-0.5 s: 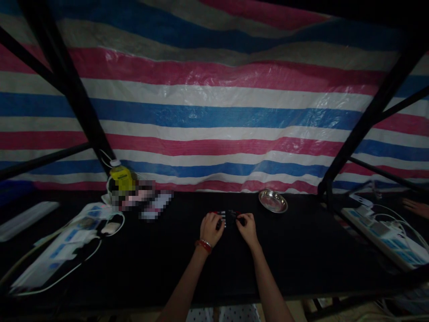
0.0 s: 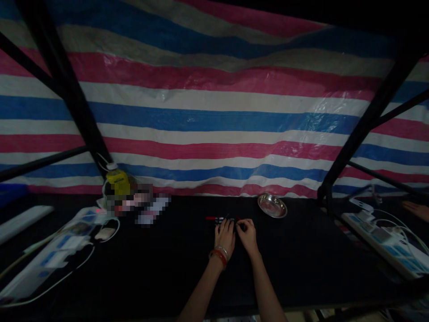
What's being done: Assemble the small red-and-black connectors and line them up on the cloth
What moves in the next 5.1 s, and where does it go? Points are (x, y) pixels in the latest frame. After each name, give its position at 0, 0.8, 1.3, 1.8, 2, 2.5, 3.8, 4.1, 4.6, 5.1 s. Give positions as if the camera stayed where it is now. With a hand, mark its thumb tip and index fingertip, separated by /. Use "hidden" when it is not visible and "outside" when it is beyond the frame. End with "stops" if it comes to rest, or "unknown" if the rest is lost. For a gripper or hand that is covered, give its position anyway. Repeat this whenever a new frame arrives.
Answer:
left hand: (232, 233)/(235, 223) (232, 236)/(238, 230) (235, 231)/(238, 227) (228, 218)/(232, 223) (228, 218)/(233, 217) (231, 224)/(236, 221) (159, 293)/(160, 285) (199, 253)/(194, 241) (215, 260)/(218, 246) (219, 263)/(226, 251)
right hand: (238, 225)/(237, 223) (240, 222)/(239, 222) (245, 220)/(245, 220) (245, 218)/(243, 216) (244, 219)/(243, 217) (244, 228)/(243, 226) (260, 283)/(253, 277) (231, 247)/(227, 243) (224, 254)/(219, 251) (222, 258)/(222, 256)

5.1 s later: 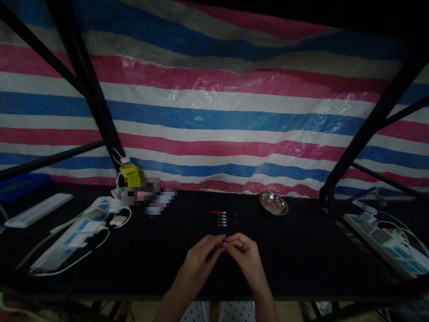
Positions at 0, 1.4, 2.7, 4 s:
left hand: (220, 248)/(227, 239) (208, 232)/(210, 230) (207, 228)/(207, 226) (204, 226)/(205, 227)
right hand: (224, 244)/(224, 243) (226, 225)/(227, 222) (225, 218)/(225, 209) (222, 228)/(223, 226)

